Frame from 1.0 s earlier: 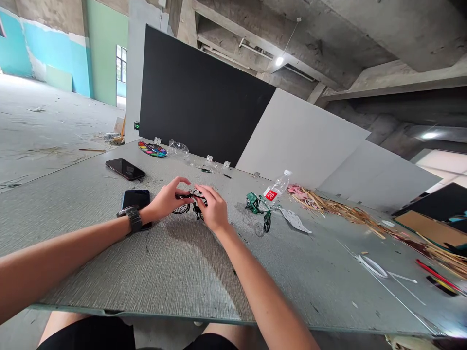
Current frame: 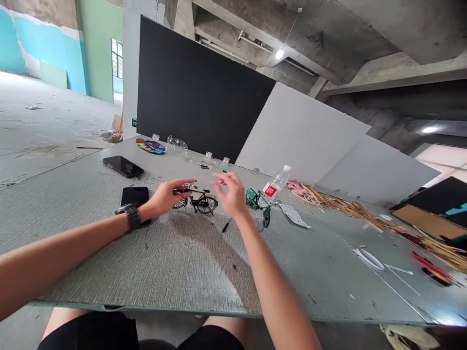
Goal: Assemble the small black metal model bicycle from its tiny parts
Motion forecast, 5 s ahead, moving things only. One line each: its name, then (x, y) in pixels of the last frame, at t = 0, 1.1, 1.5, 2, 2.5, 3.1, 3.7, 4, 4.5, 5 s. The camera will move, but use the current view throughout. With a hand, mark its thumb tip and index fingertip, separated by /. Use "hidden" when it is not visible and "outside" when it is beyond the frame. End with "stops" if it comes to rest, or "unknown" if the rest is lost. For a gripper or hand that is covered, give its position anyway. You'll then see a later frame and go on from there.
tiny silver bicycle part: (212, 223) (212, 223) (212, 223) (212, 223) (212, 222) (201, 193) hidden hidden hidden hidden
right hand: (215, 184)/(213, 177) (213, 197)/(212, 190) (207, 196)/(204, 192) (209, 201)/(211, 192) (208, 222)/(209, 221) (200, 195)/(200, 193) (196, 206)/(196, 206) (198, 193)/(198, 193) (197, 195)/(194, 193) (196, 195)/(194, 195)

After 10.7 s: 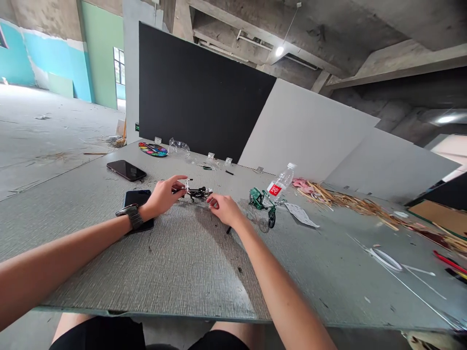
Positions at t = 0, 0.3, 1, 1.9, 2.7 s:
left hand: (187, 190)/(189, 178) (185, 186)/(185, 178) (185, 184)/(183, 177) (189, 193)/(185, 182) (158, 151)/(169, 161)
right hand: (212, 206)/(207, 204) (210, 204)/(208, 199) (204, 203)/(202, 196) (159, 237)/(154, 225) (130, 240)/(146, 212)

